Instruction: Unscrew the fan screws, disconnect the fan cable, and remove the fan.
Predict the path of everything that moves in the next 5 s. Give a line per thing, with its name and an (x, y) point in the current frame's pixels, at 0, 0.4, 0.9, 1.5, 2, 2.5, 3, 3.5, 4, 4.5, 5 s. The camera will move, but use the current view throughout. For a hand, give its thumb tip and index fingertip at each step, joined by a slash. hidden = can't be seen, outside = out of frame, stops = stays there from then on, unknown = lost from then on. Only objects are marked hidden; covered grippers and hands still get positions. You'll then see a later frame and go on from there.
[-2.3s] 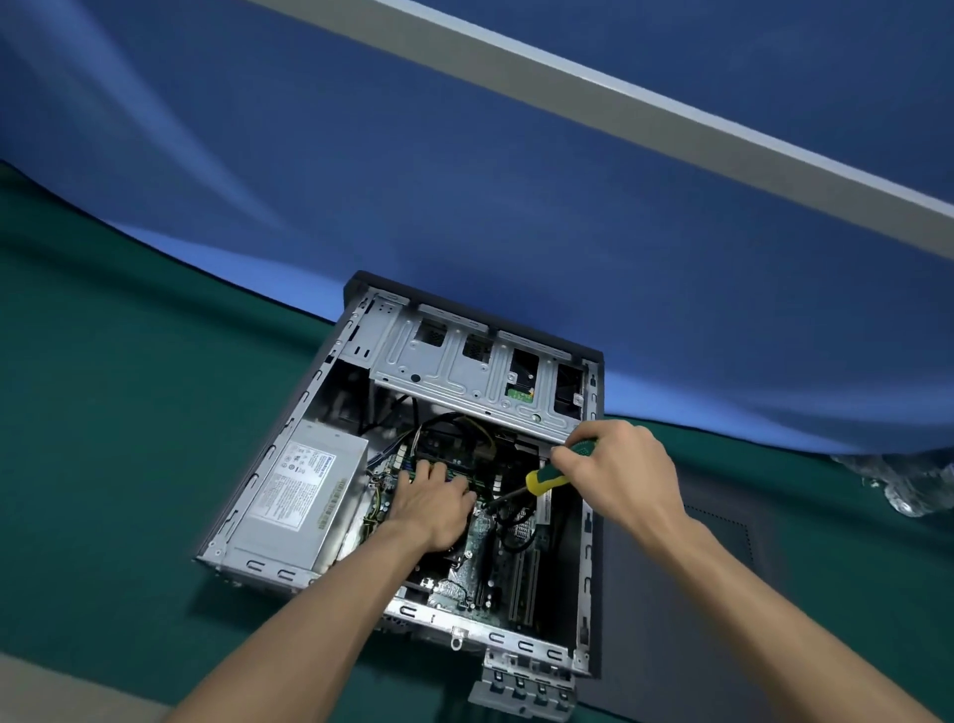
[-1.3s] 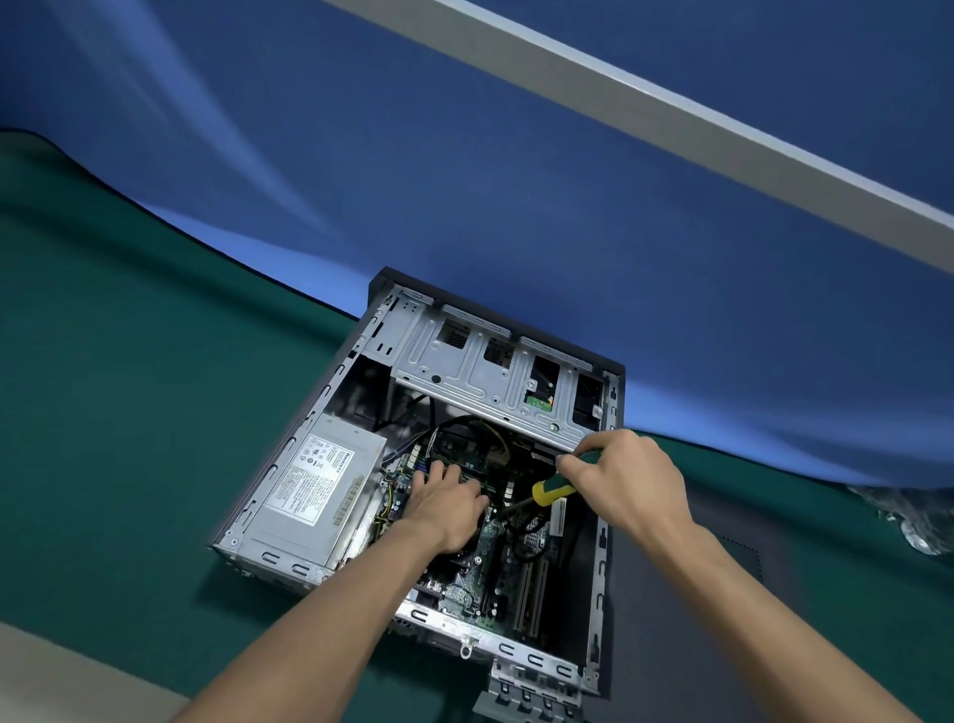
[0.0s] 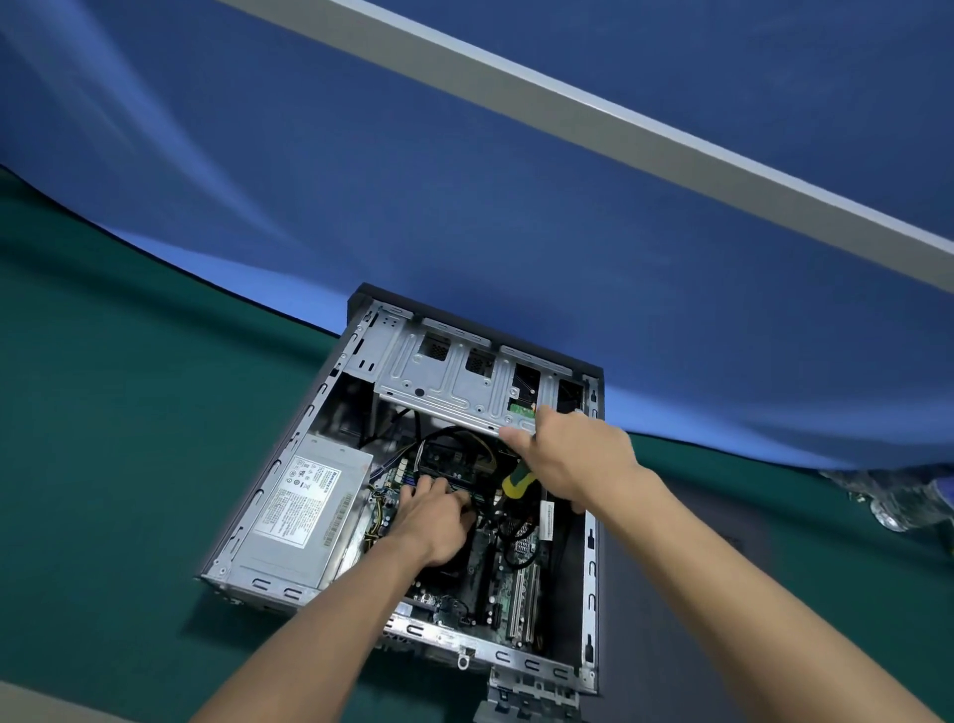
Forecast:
yellow and green screwdriver: (519, 482) (517, 483) (528, 490) (517, 493) (507, 492) (506, 501) (517, 491) (525, 491) (520, 488) (514, 484) (522, 488)
left hand: (471, 509)/(468, 494) (470, 507)/(467, 498) (473, 506)/(469, 495) (474, 506)/(469, 496) (474, 508)/(471, 495) (474, 506)/(468, 501) (473, 505)/(468, 497) (473, 513)/(469, 495) (463, 513)/(468, 490) (456, 506)/(464, 490) (441, 503)/(464, 485)
right hand: (508, 430)/(540, 433) (523, 436)/(538, 437) (541, 448)/(570, 438) (513, 435)/(555, 445) (504, 442)/(535, 433) (510, 450)/(534, 449) (526, 434)/(545, 438) (533, 439)/(555, 446) (514, 445)/(544, 447) (518, 447)/(531, 440) (533, 433)/(551, 437)

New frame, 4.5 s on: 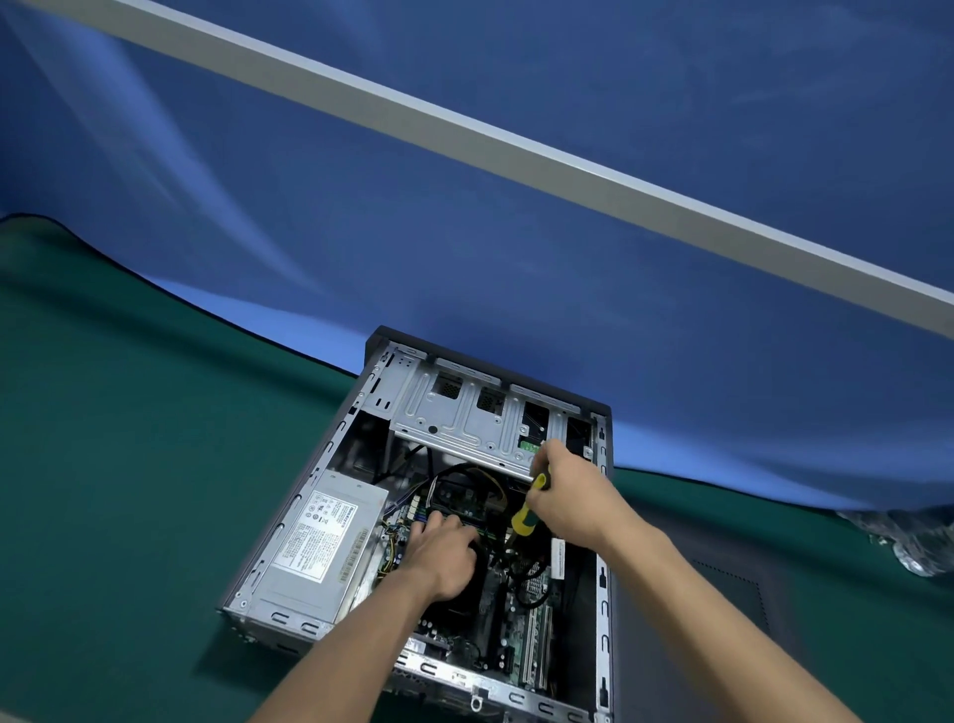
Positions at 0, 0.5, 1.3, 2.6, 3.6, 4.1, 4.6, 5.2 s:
yellow and green screwdriver: (525, 519) (533, 523) (522, 523) (539, 526) (536, 577) (543, 577) (544, 577) (522, 574)
left hand: (467, 543)/(475, 527) (453, 540)/(475, 522) (472, 570)/(475, 529) (472, 562)/(482, 533) stops
right hand: (528, 482)/(541, 475) (542, 469)/(560, 472) (519, 474)/(539, 470) (548, 478)/(567, 493) (549, 530)/(566, 542) (558, 532)/(579, 549) (563, 532)/(582, 551) (512, 504)/(560, 540)

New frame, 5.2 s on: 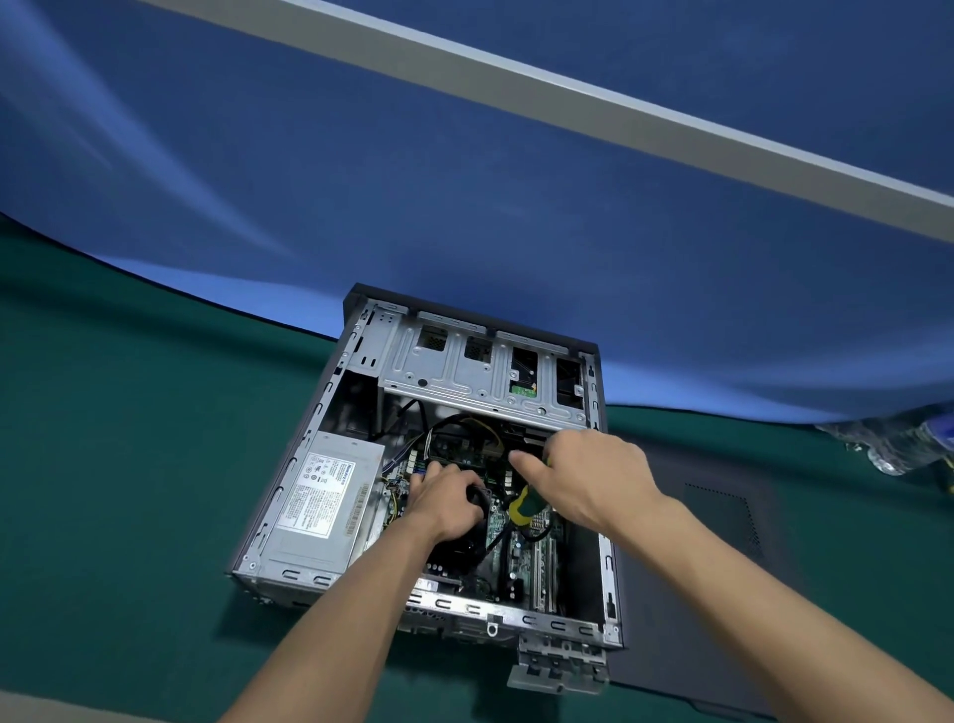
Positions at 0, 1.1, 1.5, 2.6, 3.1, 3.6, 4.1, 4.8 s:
left hand: (478, 503)/(484, 477) (445, 491)/(477, 478) (455, 502)/(478, 479) (464, 485)/(481, 482) (465, 483)/(481, 480) (475, 507)/(481, 479) stops
right hand: (509, 443)/(559, 472) (517, 452)/(537, 443) (529, 439)/(563, 446) (518, 464)/(534, 450) (535, 456)/(554, 459) (523, 461)/(549, 452) (530, 484)/(529, 461) (531, 505)/(521, 481)

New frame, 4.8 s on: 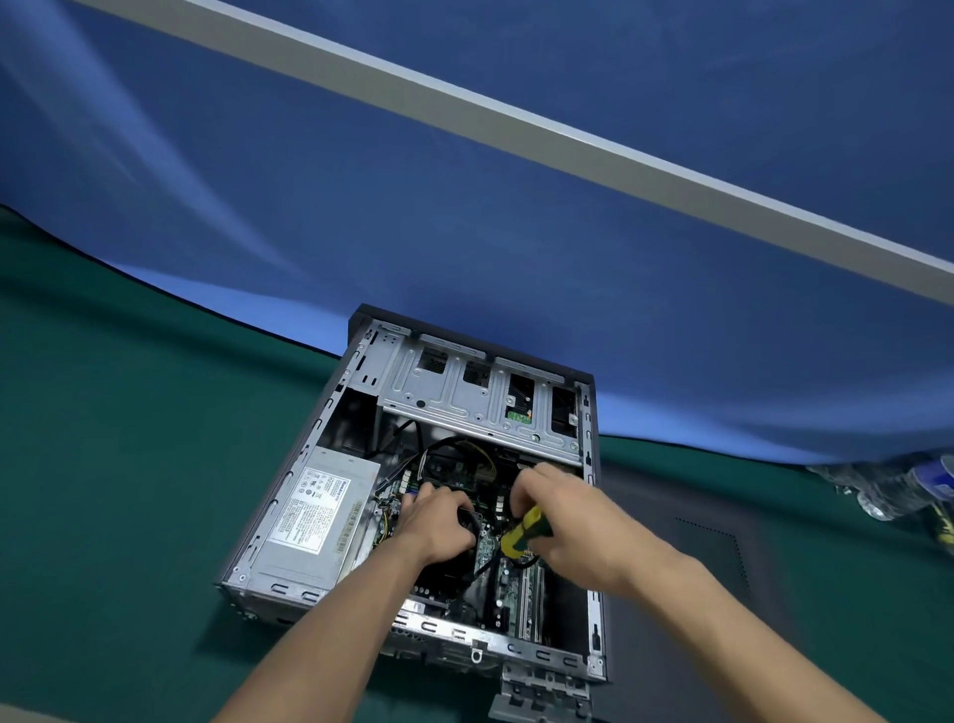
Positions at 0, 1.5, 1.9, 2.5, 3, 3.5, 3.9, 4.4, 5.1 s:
yellow and green screwdriver: (517, 540) (554, 491) (519, 456) (471, 450) (462, 451) (455, 452) (446, 457) (434, 449) (430, 447)
left hand: (468, 532)/(473, 505) (488, 530)/(470, 502) (483, 531)/(463, 496) (487, 535)/(480, 491) (492, 534)/(488, 500) (492, 533)/(482, 510) (491, 528)/(478, 512) (482, 522)/(472, 514) (486, 527)/(476, 525)
right hand: (522, 530)/(513, 507) (569, 470)/(580, 475) (535, 426)/(547, 438) (477, 417)/(490, 424) (469, 416)/(480, 423) (459, 415)/(469, 423) (443, 420)/(457, 423) (427, 397)/(444, 404) (423, 377)/(455, 409)

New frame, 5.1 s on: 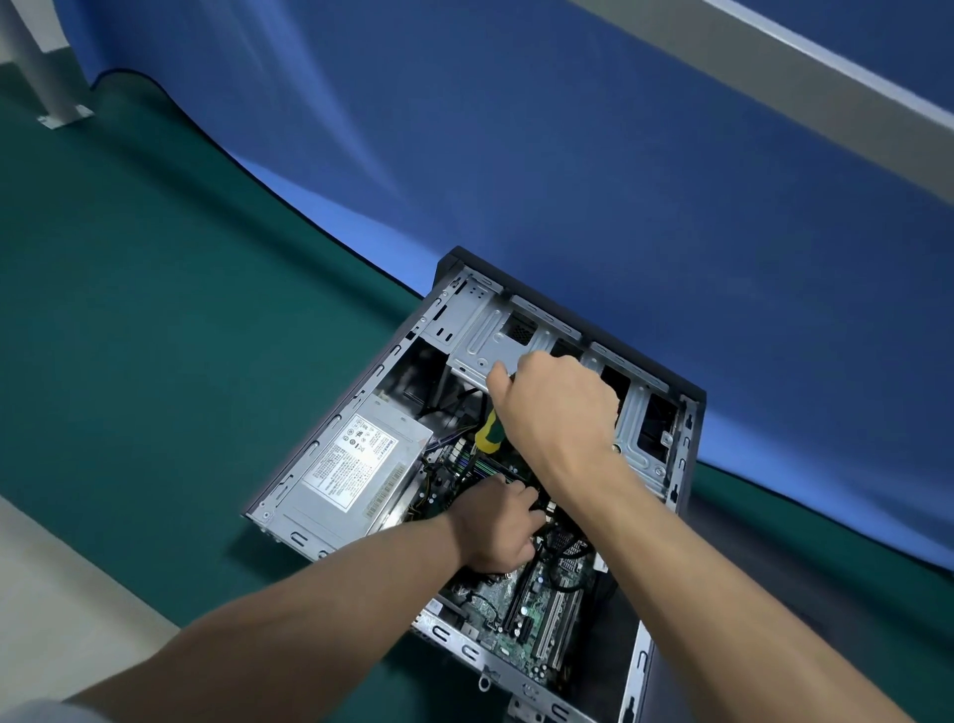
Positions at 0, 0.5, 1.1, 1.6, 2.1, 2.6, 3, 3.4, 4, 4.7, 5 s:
left hand: (531, 529)/(520, 521) (522, 532)/(515, 521) (525, 528)/(513, 519) (529, 529)/(517, 527) (510, 551)/(499, 541) (518, 536)/(505, 530) (514, 542)/(503, 535) (526, 524)/(504, 530) (520, 538)/(510, 532) (531, 532)/(523, 513) (536, 532)/(529, 513)
right hand: (503, 352)/(531, 400) (481, 395)/(525, 399) (477, 394)/(508, 398) (489, 387)/(534, 399) (484, 408)/(499, 402) (486, 409)/(482, 393) (484, 415)/(486, 394) (471, 381)/(499, 382) (473, 391)/(495, 376) (494, 401)/(537, 381) (494, 385)/(520, 382)

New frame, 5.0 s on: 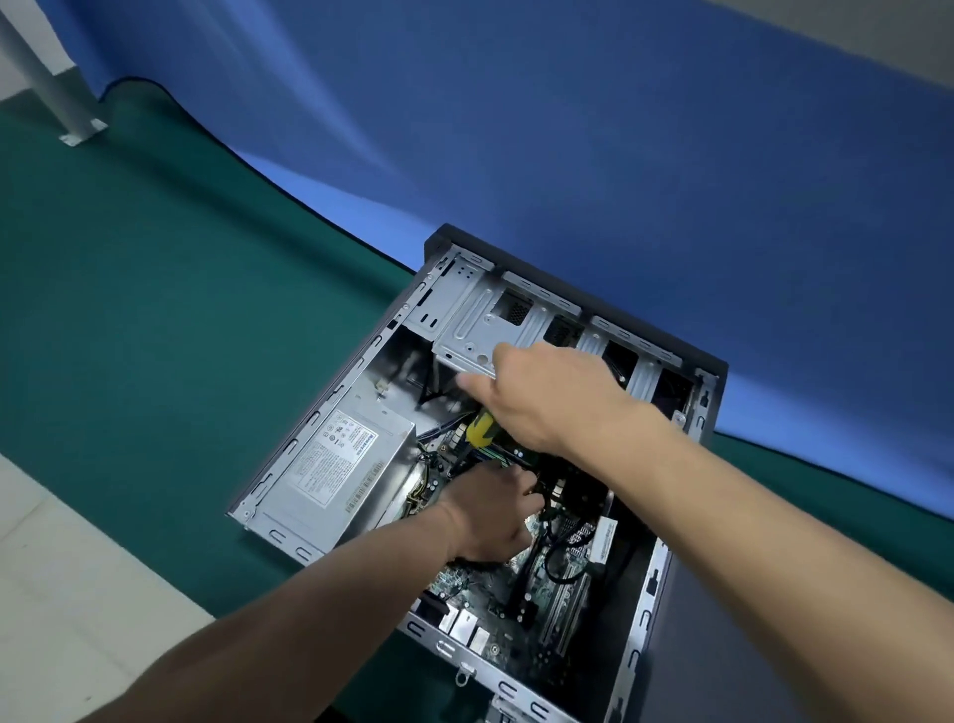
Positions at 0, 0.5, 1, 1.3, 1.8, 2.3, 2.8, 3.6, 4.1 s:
yellow and green screwdriver: (481, 429) (463, 414) (454, 433) (471, 437) (469, 442) (578, 445) (542, 500) (464, 495) (462, 493)
left hand: (534, 522)/(530, 500) (522, 531)/(509, 528) (523, 526)/(513, 524) (517, 528)/(501, 526) (528, 522)/(511, 510) (550, 515)/(523, 507) (500, 509)/(520, 489) (492, 493)/(504, 493) (491, 485)/(493, 488)
right hand: (461, 378)/(495, 371) (448, 417)/(468, 386) (446, 390)/(483, 387) (479, 387)/(509, 391) (476, 424)/(478, 402) (621, 412)/(640, 420) (594, 466)/(605, 483) (484, 458)/(510, 472) (483, 460)/(503, 473)

